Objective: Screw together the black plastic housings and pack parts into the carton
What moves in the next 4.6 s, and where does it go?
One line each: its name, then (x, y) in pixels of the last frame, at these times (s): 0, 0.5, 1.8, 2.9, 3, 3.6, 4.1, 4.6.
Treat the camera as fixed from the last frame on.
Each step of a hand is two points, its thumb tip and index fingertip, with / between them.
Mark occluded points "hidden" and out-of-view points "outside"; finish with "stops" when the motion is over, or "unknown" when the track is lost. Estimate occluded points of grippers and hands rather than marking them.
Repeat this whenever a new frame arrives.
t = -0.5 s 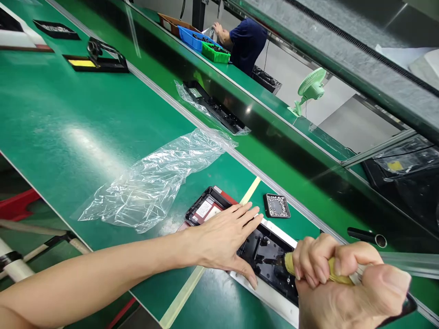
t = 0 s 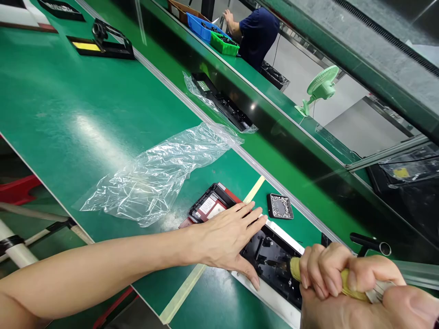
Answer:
right hand: (400, 289)/(356, 296) (426, 299)/(352, 296) (423, 293)/(352, 298) (418, 292)/(354, 298) (416, 292)/(353, 297) (405, 290)/(353, 297) (402, 287)/(351, 294) (404, 290)/(352, 294)

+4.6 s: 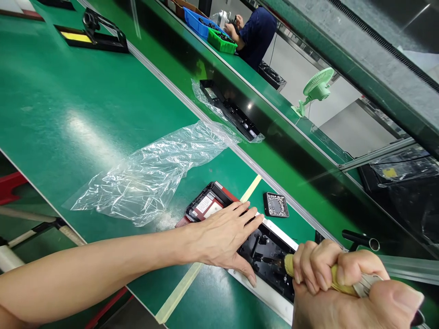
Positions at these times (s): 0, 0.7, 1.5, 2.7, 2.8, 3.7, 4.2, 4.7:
right hand: (392, 282)/(344, 287) (419, 291)/(345, 289) (403, 281)/(344, 288) (396, 281)/(345, 289) (397, 281)/(345, 289) (396, 282)/(345, 289) (392, 277)/(344, 289) (392, 275)/(343, 287)

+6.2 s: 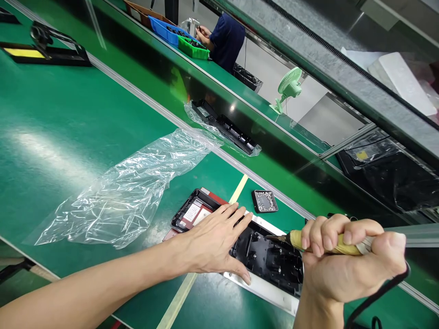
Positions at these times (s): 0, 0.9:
yellow-handled soldering iron with black cord: (328, 243) (314, 236)
right hand: (373, 229)/(352, 243) (359, 216)/(323, 232)

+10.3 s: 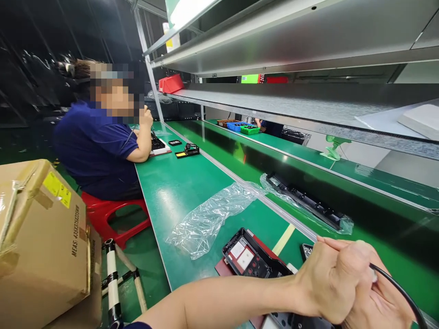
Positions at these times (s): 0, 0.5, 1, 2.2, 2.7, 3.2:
yellow-handled soldering iron with black cord: (357, 279) (363, 279) (364, 278) (366, 277) (366, 276) (357, 283)
left hand: (367, 252)/(368, 283) (366, 247)/(371, 287) (366, 248)/(370, 285) (367, 248)/(364, 285) (365, 245)/(362, 287) (359, 245)/(396, 298)
right hand: (349, 252)/(329, 246) (348, 254)/(329, 245) (349, 254)/(329, 244) (350, 254)/(329, 243) (351, 255)/(339, 237) (350, 254)/(329, 249)

